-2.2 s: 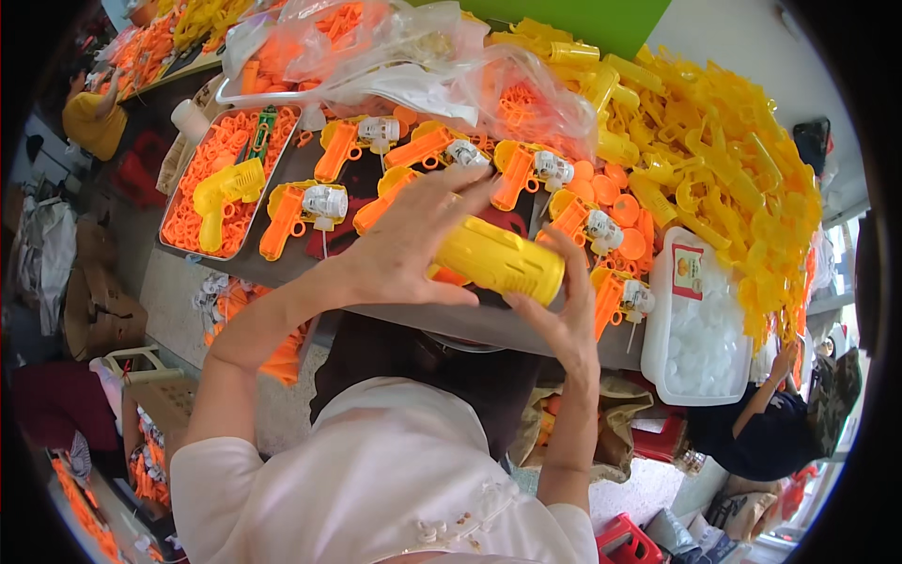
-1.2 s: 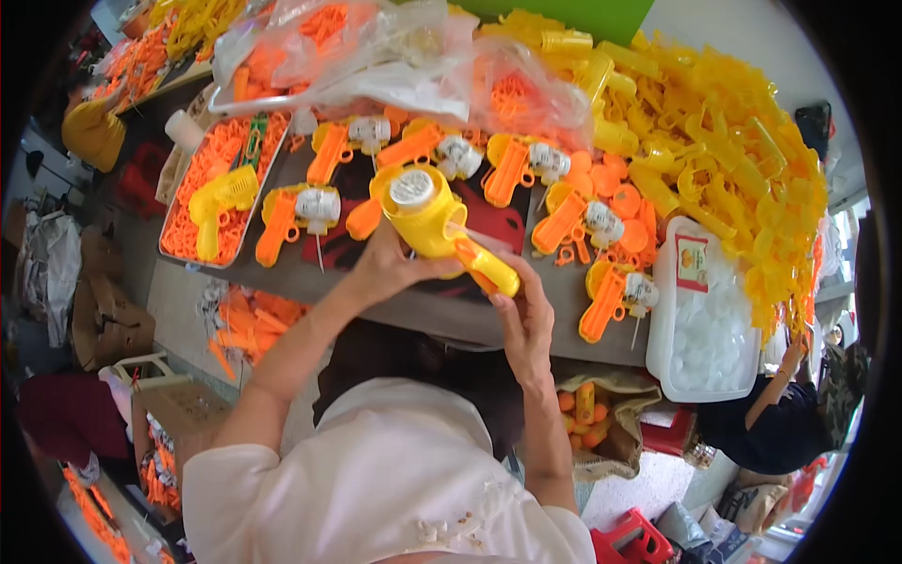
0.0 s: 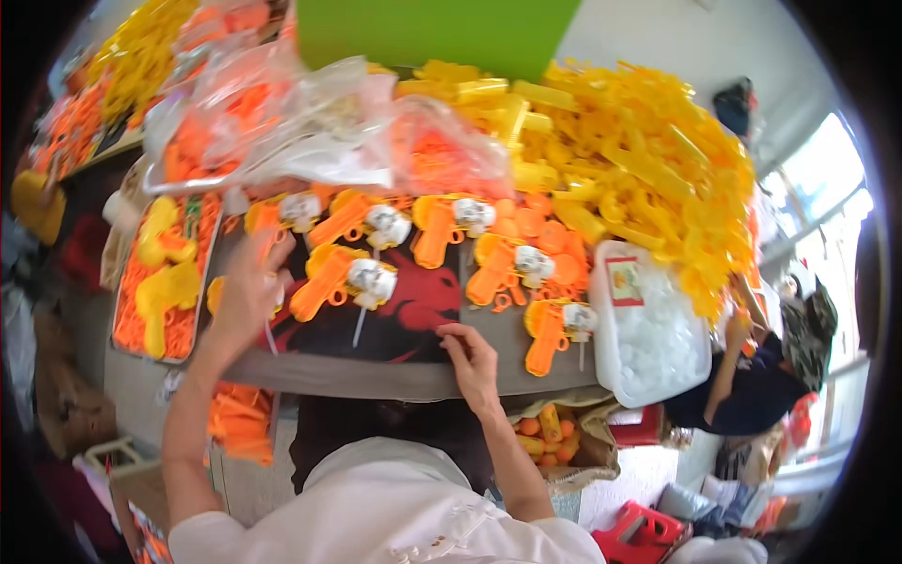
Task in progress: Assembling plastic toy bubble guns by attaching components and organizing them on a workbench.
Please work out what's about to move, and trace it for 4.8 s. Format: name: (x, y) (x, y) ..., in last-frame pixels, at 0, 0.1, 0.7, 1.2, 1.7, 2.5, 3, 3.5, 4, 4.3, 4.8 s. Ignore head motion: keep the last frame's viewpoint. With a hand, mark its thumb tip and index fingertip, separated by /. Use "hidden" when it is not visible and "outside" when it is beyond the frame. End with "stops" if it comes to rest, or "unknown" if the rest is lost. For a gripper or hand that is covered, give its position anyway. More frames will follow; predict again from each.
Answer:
bubble gun body with orange trigger: (338, 276) (350, 273) (372, 305) (383, 326) (376, 326) (373, 327) stops
yellow gun shell half: hidden hidden (571, 210) (436, 233) (398, 306) (397, 312) (396, 316) (396, 315) (396, 315) (397, 317) (399, 322)
left hand: (275, 273)/(272, 235) (317, 306)/(327, 270) (351, 358)/(361, 321) (402, 275)/(393, 202) (392, 323)/(409, 279) (381, 332)/(402, 293) (381, 339)/(404, 290) (382, 335)/(405, 293) (381, 337)/(404, 292) (378, 338)/(402, 287) (382, 347)/(408, 297)
right hand: (451, 338)/(446, 328) (463, 328)/(459, 317) (579, 196)/(575, 184) (494, 230)/(482, 228) (429, 330)/(438, 274) (421, 336)/(429, 276) stops

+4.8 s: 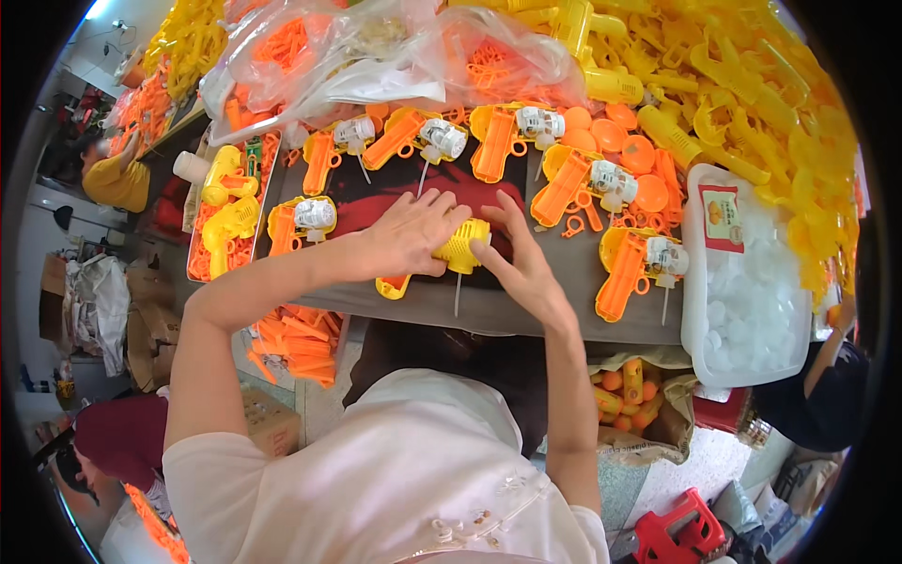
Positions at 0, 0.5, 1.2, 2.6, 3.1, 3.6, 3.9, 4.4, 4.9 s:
bubble gun body with orange trigger: (423, 254) (437, 262) (444, 264) (379, 218) (396, 215) (387, 217) (220, 144) (243, 135) (237, 147)
yellow gun shell half: (454, 243) (446, 247) (445, 254) (359, 228) (377, 226) (360, 209) (205, 138) (231, 132) (224, 144)
left hand: (436, 270)/(465, 216) (432, 274)/(446, 201) (456, 278)/(457, 225) (367, 253)/(356, 153) (396, 256)/(374, 147) (371, 232)/(352, 176) (220, 136)/(198, 133) (256, 151)/(231, 127) (309, 259)/(308, 194)
right hand: (471, 258)/(489, 199) (469, 280)/(488, 222) (459, 272)/(481, 204) (455, 274)/(463, 227) (470, 265)/(473, 230) (454, 261)/(454, 230) (483, 252)/(480, 232) (489, 257)/(485, 241) (535, 190)/(532, 178)

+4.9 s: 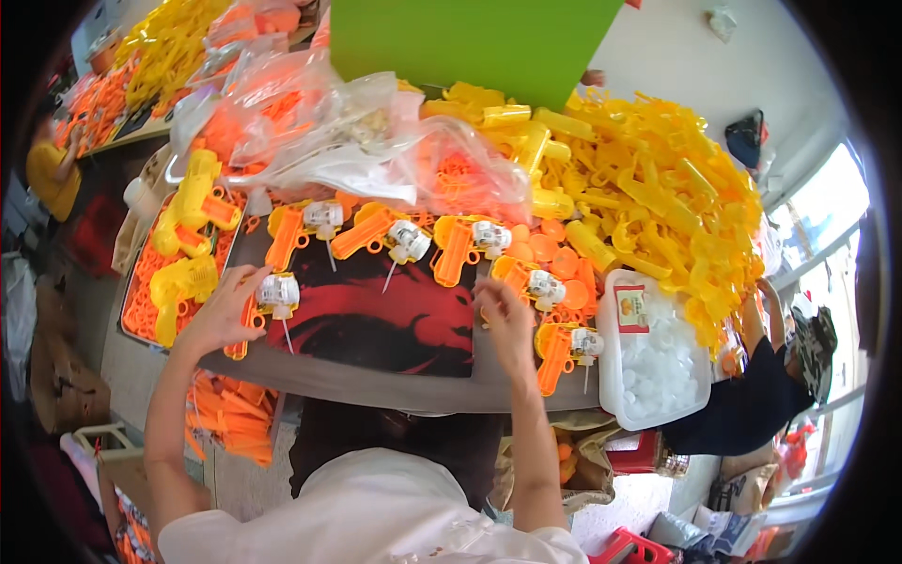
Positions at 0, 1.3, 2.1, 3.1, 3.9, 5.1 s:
bubble gun body with orange trigger: (258, 303) (414, 345) (420, 349) (398, 353) (402, 346) (391, 349)
yellow gun shell half: (562, 124) (562, 124) (556, 121) (427, 334) (321, 292) (422, 334)
left hand: (265, 335)/(275, 268) (413, 376)/(439, 318) (418, 381)/(439, 323) (420, 346)/(439, 296) (415, 340)/(426, 325) (404, 343)/(435, 306)
right hand: (492, 296)/(489, 285) (523, 200)/(529, 192) (511, 122)/(516, 117) (459, 357)/(471, 299) (442, 358)/(452, 302) (440, 356)/(453, 301)

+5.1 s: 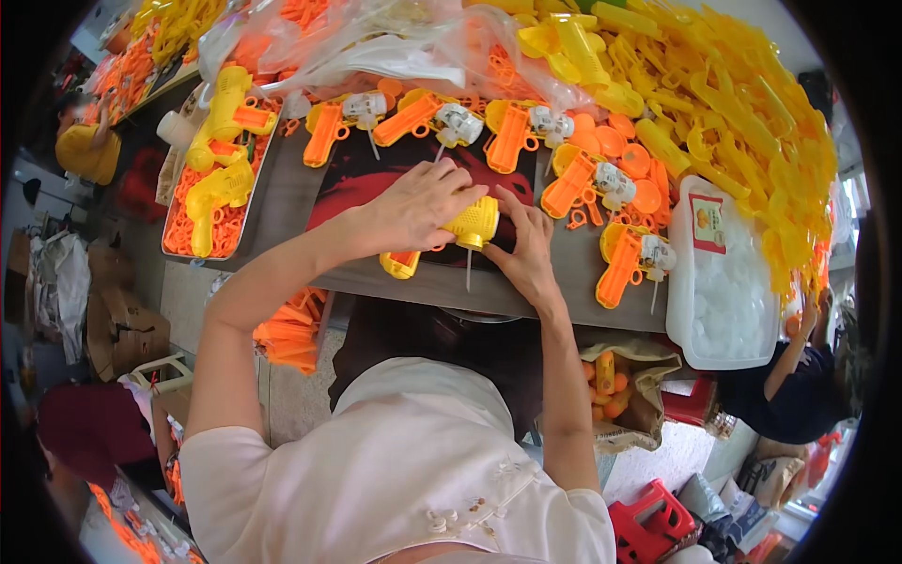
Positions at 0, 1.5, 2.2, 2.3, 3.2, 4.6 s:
left hand: (446, 233)/(478, 190) (433, 242)/(470, 198) (430, 245)/(469, 199) (431, 245)/(468, 199) (430, 240)/(468, 199) (440, 248)/(444, 204)
right hand: (487, 250)/(499, 188) (476, 253)/(488, 196) (474, 254)/(485, 198) (474, 254)/(486, 198) (476, 252)/(487, 198) (485, 254)/(492, 214)

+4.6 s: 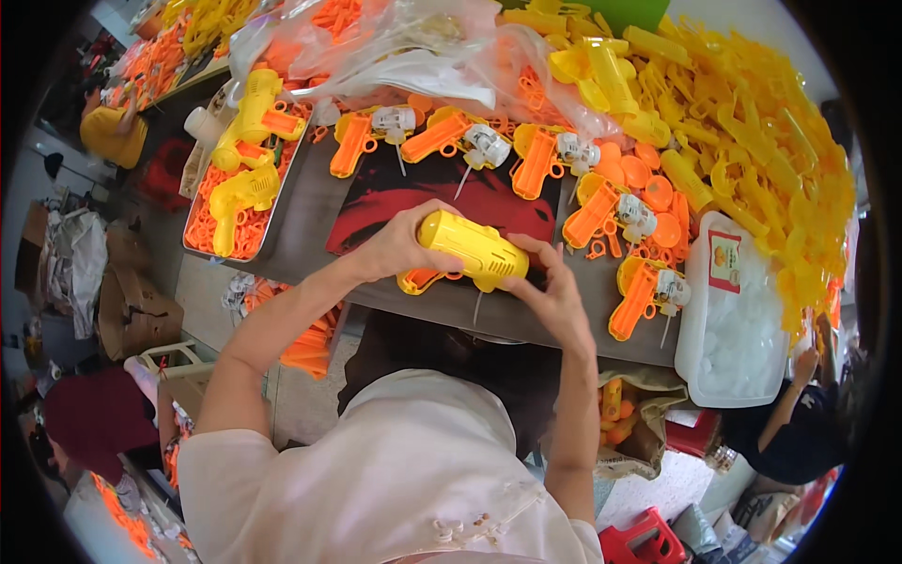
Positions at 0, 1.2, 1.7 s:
bubble gun body with orange trigger: (457, 262) (456, 209) (434, 215)
yellow gun shell half: (472, 247) (425, 202) (408, 207)
left hand: (459, 269)/(465, 225) (444, 253)/(447, 190) (431, 248)/(437, 184)

